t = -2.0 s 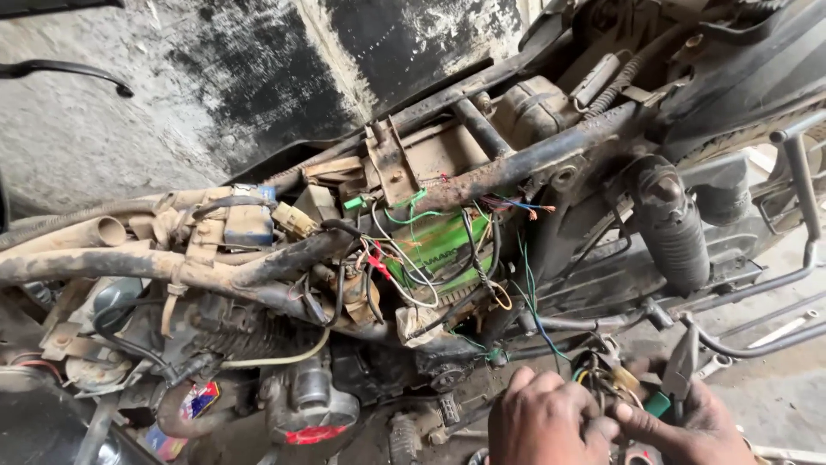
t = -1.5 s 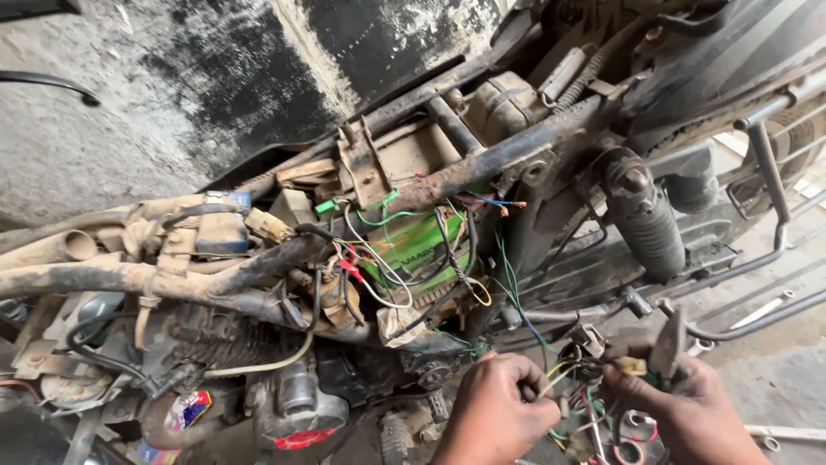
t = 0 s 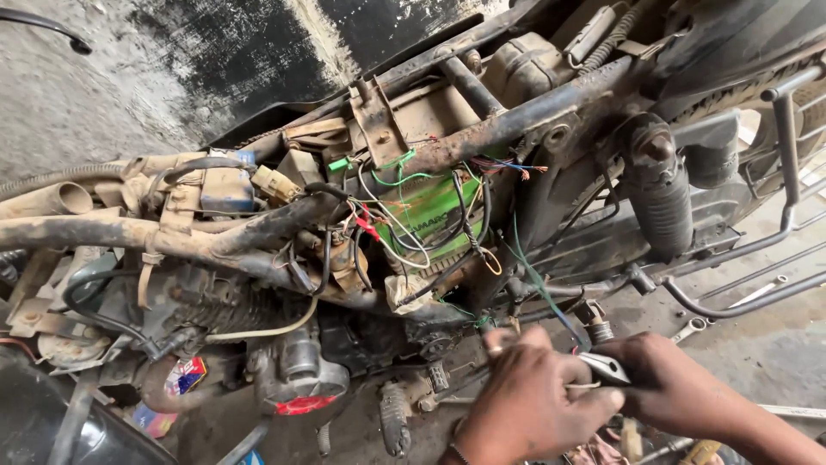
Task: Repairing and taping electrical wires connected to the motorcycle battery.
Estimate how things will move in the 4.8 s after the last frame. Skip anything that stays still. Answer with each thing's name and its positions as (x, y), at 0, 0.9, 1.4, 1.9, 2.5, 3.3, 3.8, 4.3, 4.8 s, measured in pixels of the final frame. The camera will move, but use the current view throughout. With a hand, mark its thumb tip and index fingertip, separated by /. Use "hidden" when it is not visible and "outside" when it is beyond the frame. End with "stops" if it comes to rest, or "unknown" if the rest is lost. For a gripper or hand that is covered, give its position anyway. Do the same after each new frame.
green-handled needle-nose pliers: (612, 371) (626, 369) (616, 367) (718, 296) (599, 313) (556, 220) (666, 278) (685, 318) (725, 324)
length of green wire: hidden (577, 365) (495, 254) (659, 272) (480, 284) (330, 208) (423, 294) (587, 324) (584, 295)
left hand: (604, 382)/(582, 397) (539, 345)/(540, 355) (450, 307)/(470, 322) (594, 367)/(598, 357) (490, 288)/(494, 276) (217, 229)/(225, 206) (301, 278)/(306, 265) unknown
right hand: (606, 397)/(592, 379) (602, 394)/(600, 380) (618, 398)/(603, 365) (648, 329)/(628, 297) (585, 334)/(576, 307) (523, 238)/(526, 237) (615, 288)/(611, 268) (639, 322)/(633, 300) (690, 301)/(672, 302)

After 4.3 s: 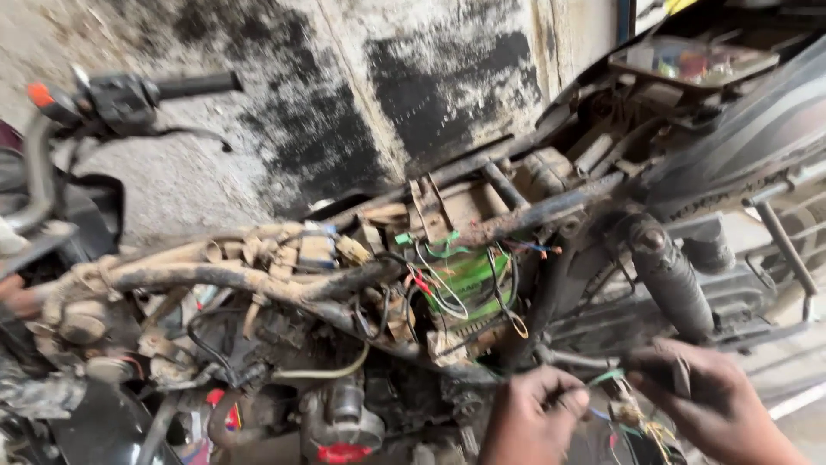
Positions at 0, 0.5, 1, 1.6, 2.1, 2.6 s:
green-handled needle-nose pliers: (680, 378) (733, 398) (635, 432) (610, 394) (618, 409) (633, 436)
length of green wire: (596, 380) (588, 348) (594, 359) hidden hidden hidden
right hand: (641, 380)/(635, 360) (697, 372)/(683, 374) outside/(630, 443) (613, 435)/(601, 389) (613, 451)/(606, 407) outside

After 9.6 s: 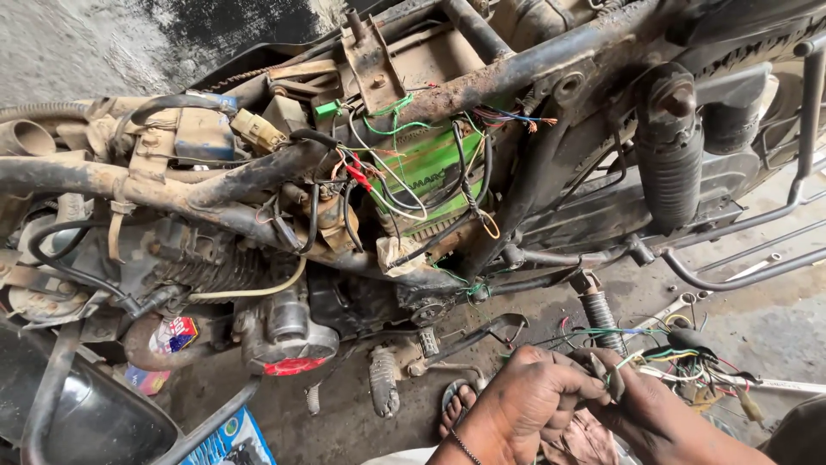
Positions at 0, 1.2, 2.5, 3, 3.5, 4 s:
green-handled needle-nose pliers: (610, 380) (579, 331) hidden hidden hidden (570, 323)
left hand: (595, 391)/(587, 398) (559, 312)/(548, 327) (494, 274)/(504, 312) (512, 291)/(511, 294) (548, 317)/(541, 312) (554, 320)/(547, 320)
right hand: (593, 408)/(577, 355) (568, 349)/(555, 350) unknown

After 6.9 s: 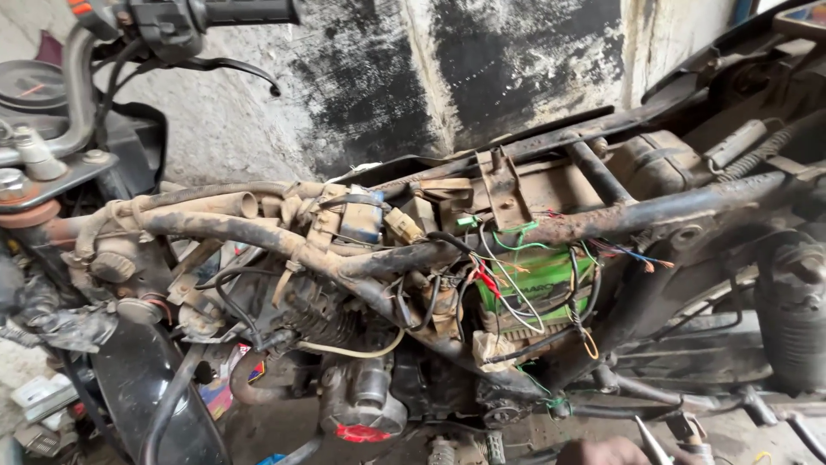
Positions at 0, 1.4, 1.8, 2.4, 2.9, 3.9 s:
green-handled needle-nose pliers: hidden hidden hidden (664, 454) outside outside
length of green wire: hidden (593, 413) (625, 426) hidden hidden hidden

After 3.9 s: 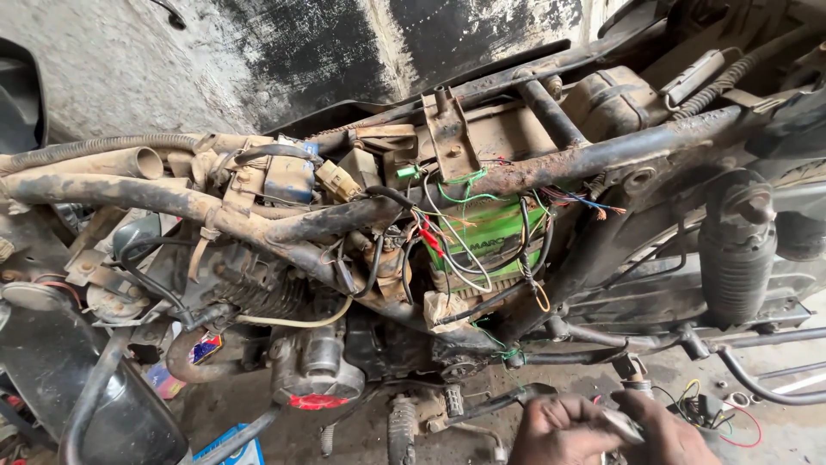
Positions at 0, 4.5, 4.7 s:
green-handled needle-nose pliers: (622, 426) hidden (609, 408)
left hand: (617, 437)/(618, 432) (564, 371)/(560, 370) (594, 392)/(589, 391)

